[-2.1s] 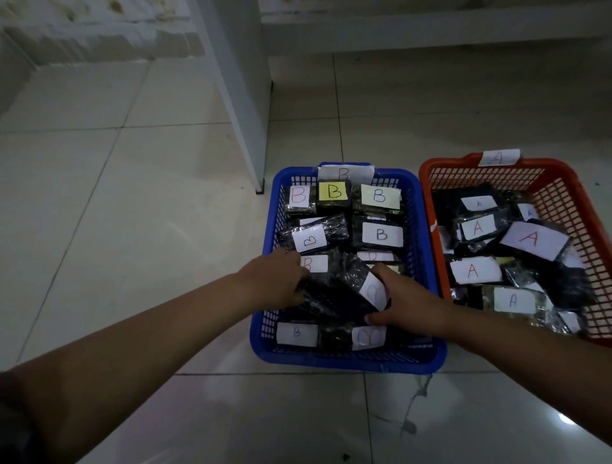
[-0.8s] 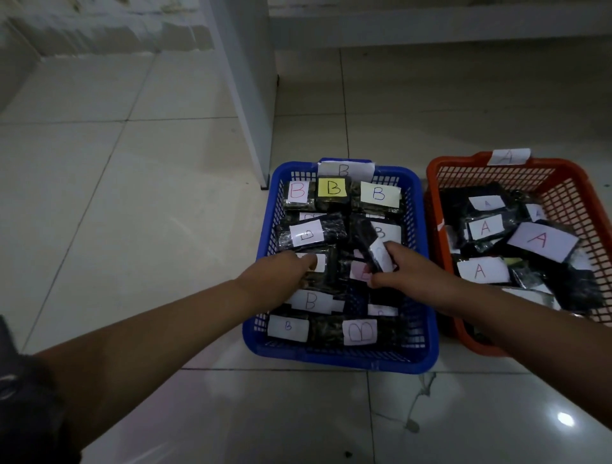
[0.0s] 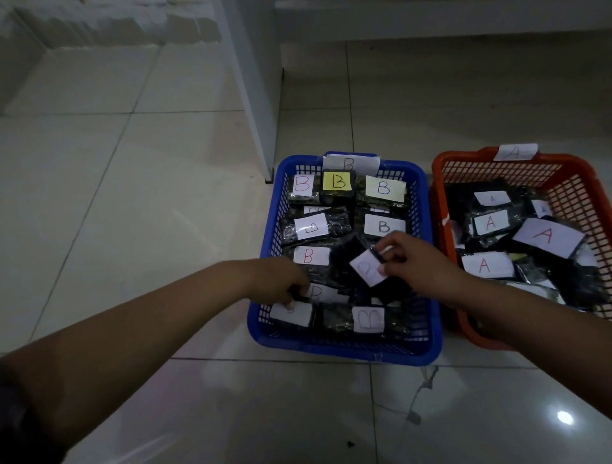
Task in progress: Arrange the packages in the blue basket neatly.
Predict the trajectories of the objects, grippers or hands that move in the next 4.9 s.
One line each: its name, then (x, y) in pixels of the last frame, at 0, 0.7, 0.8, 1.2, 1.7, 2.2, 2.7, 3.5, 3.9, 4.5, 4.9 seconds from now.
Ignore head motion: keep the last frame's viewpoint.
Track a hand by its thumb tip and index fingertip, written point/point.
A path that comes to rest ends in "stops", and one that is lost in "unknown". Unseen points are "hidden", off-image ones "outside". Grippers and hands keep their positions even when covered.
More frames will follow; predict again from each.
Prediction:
long black package with blue B label: (363, 266) (339, 263) (339, 266) (339, 266) (339, 266) (339, 266) (339, 266) (339, 266) (331, 278) (385, 248) (381, 253)
long greenish package with pink B label: (364, 320) (364, 320) (364, 320) (361, 270) (361, 243) (367, 245) (367, 245) (366, 242) (341, 257) (403, 213) (398, 217)
small black package with small blue B label: (292, 314) (298, 257) (299, 265) (300, 269) (311, 263) (305, 259) (301, 256) (300, 285) (301, 286) (309, 288) (312, 285)
package with wide taped red B label: (325, 294) (325, 294) (325, 294) (325, 294) (325, 294) (314, 296) (311, 311) (306, 317) stops
left hand: (296, 306)/(300, 297) (302, 247)/(304, 242) (305, 260)/(304, 252) (303, 262)/(304, 257) (307, 252)/(300, 252) (307, 271)/(316, 249) (306, 266)/(316, 236) (300, 297)/(313, 269) (300, 297)/(313, 267) (308, 296)/(319, 270) (310, 295)/(322, 270)
right hand: (376, 269)/(374, 251) (350, 264)/(335, 246) (354, 256)/(343, 237) (363, 294)/(364, 256) (374, 262)/(365, 236) (333, 302)/(350, 286) (338, 314)/(342, 300) (364, 273)/(373, 246) (338, 284)/(349, 258) (387, 261)/(394, 233) (387, 263)/(389, 233)

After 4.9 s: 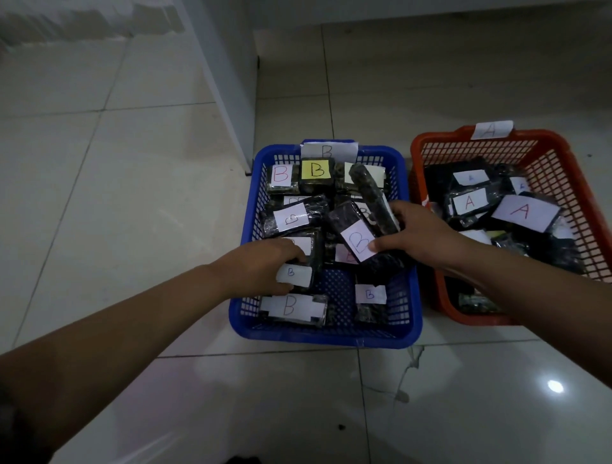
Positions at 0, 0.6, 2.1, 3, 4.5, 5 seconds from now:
long black package with blue B label: (357, 237) (362, 233) (345, 270) (255, 227) (365, 231) (356, 255)
long greenish package with pink B label: (375, 201) (375, 192) (359, 224) (309, 300) (304, 310) (288, 267)
small black package with small blue B label: (295, 275) (329, 275) (333, 280) stops
left hand: (293, 285)/(305, 259) (332, 288)/(340, 259) (325, 242)/(330, 228) (235, 212)/(244, 205) (291, 310)/(303, 292) (283, 267)/(291, 251)
right hand: (367, 248)/(368, 218) (369, 239)/(370, 208) (356, 272)/(356, 244) (341, 304)/(334, 288) (393, 220)/(382, 210) (378, 236)/(375, 229)

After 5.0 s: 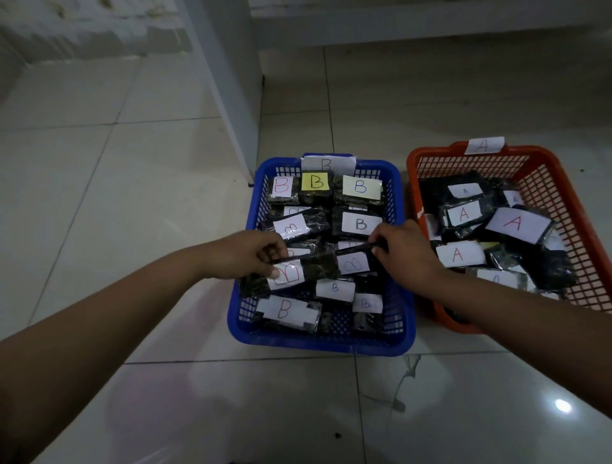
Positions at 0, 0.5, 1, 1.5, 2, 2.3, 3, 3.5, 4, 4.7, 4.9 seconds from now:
long black package with blue B label: (352, 262) (346, 259) (346, 259) (346, 259) (352, 279) (348, 268) (303, 252) (295, 273) (305, 270) (315, 260) (315, 261)
long greenish package with pink B label: (287, 274) (279, 250) (303, 278) (298, 287) stops
small black package with small blue B label: (336, 290) (332, 289) (378, 278) (363, 275) (403, 254) (396, 261) (352, 281) (356, 291) (346, 318) (341, 311) (343, 310)
left hand: (282, 274)/(290, 258) (272, 251)/(279, 237) (297, 273)/(305, 260) (293, 277)/(300, 267) (341, 279)/(327, 270) (342, 262)/(334, 258) (294, 242)/(298, 236) (293, 263)/(297, 256) (299, 262)/(303, 253) (304, 251)/(309, 245) (304, 253)/(309, 246)
right hand: (375, 245)/(372, 239) (334, 312)/(332, 275) (376, 298)/(368, 264) (359, 291)/(352, 260) (396, 271)/(392, 237) (390, 279)/(384, 243) (346, 302)/(344, 270) (354, 313)/(339, 276) (360, 313)/(337, 307) (360, 313)/(340, 292) (344, 301)/(350, 289)

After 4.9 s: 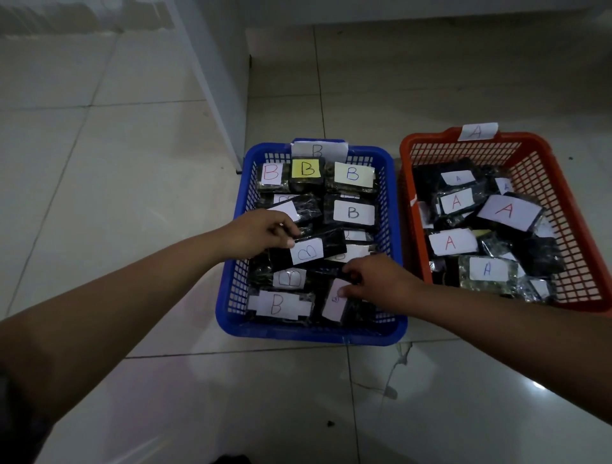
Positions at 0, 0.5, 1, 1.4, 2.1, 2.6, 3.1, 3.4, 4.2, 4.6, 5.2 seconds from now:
long black package with blue B label: (307, 251) (309, 255) (310, 246) (326, 254) (343, 240) (343, 258) (344, 259) (344, 259) hidden hidden (343, 261)
shiny wrapped package with dark B label: (290, 210) (290, 210) (290, 210) (290, 210) (287, 215) (287, 214) (282, 236) (283, 274) stops
black package with bold black B label: (353, 212) (353, 212) (353, 212) (353, 212) (353, 212) (353, 212) (347, 219) (349, 209) (356, 259) (357, 255) (377, 274)
left hand: (295, 243)/(300, 236) (297, 245)/(303, 237) (296, 234)/(303, 227) (310, 241)/(310, 232) (282, 230)/(289, 197) (281, 231)/(288, 192) (270, 256)/(289, 221) (268, 286)/(291, 256) (280, 290)/(293, 251) (324, 268)/(323, 243) (349, 239)/(348, 240)
right hand: (336, 291)/(342, 279) (337, 289)/(332, 279) (333, 286)/(332, 280) (349, 269)/(340, 220) (351, 256)/(345, 223) (347, 277)/(345, 239) (351, 233)/(342, 197) (345, 230)/(347, 191) (355, 282)/(353, 237) (348, 281)/(361, 238) (385, 254)/(384, 238)

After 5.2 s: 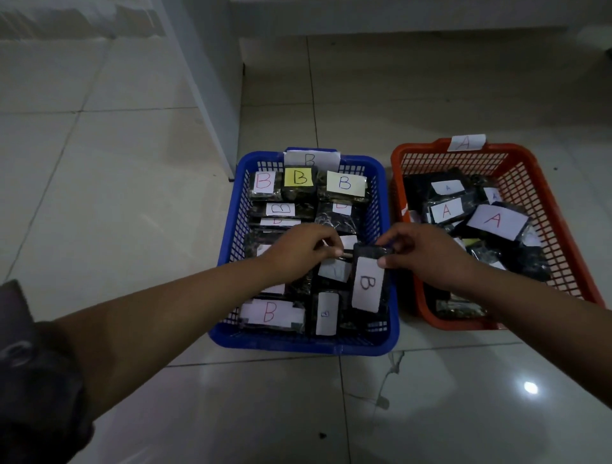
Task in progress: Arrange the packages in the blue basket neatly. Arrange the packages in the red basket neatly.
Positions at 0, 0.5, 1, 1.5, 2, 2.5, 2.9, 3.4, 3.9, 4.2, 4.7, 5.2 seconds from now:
long black package with blue B label: (335, 270) (333, 256) stops
black package with bold black B label: (368, 283) (357, 300) (355, 303) stops
dark wrapped package with red A label: (447, 209) (447, 209) (447, 209) (447, 209) (447, 209) (447, 209) (447, 209) (447, 209) (452, 213) (450, 215) (447, 184) (438, 126)
large black pouch with small blue A label: (442, 188) (442, 188) (442, 188) (442, 188) (442, 188) (442, 188) (442, 188) (442, 188) (442, 188) (442, 188) (451, 176) (451, 184)
left hand: (340, 248)/(340, 249) (334, 254)/(333, 241) (336, 248)/(335, 234) (333, 244)/(335, 225) (273, 200)/(271, 178) (311, 187)/(319, 173) (365, 168)/(376, 155) (438, 183)/(435, 177) (485, 200)/(463, 157) (490, 205)/(468, 176) (449, 195)/(450, 179) (441, 137)/(437, 121)
right hand: (377, 264)/(376, 247) (357, 274)/(353, 260) (360, 286)/(354, 267) (356, 291)/(349, 273) (337, 213)/(337, 183) (376, 205)/(372, 175) (431, 200)/(424, 176) (531, 170)/(524, 156) (529, 181)/(520, 167) (509, 174)/(503, 162) (471, 189)/(466, 183) (480, 184)/(476, 176)

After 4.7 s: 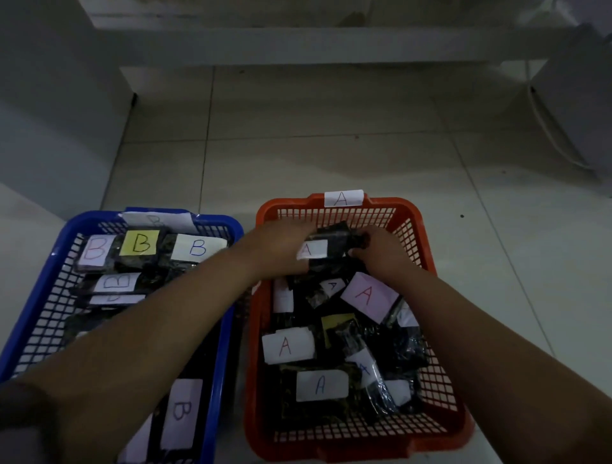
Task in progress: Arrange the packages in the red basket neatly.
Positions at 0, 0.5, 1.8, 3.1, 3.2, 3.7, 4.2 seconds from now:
dark wrapped package with red A label: (320, 248) (291, 187) (304, 225) (321, 228) (312, 226) (298, 220) hidden
large black pouch with small blue A label: (337, 232) (333, 244) (315, 250) (318, 248) (315, 249) (340, 238) (389, 233)
black package with large red A label: (369, 297) (369, 297) (369, 297) (352, 290) (359, 293) stops
left hand: (314, 265)/(318, 244) (292, 201)/(290, 181) (300, 234)/(297, 216) (317, 260)/(314, 214) (305, 240)/(308, 213) (285, 226)/(286, 221) (289, 244)/(291, 248)
right hand: (352, 250)/(351, 240) (359, 247)/(357, 235) (343, 246)/(342, 233) (347, 270)/(346, 270) (345, 247)/(349, 238) (355, 226)/(361, 219) (411, 227)/(411, 218)

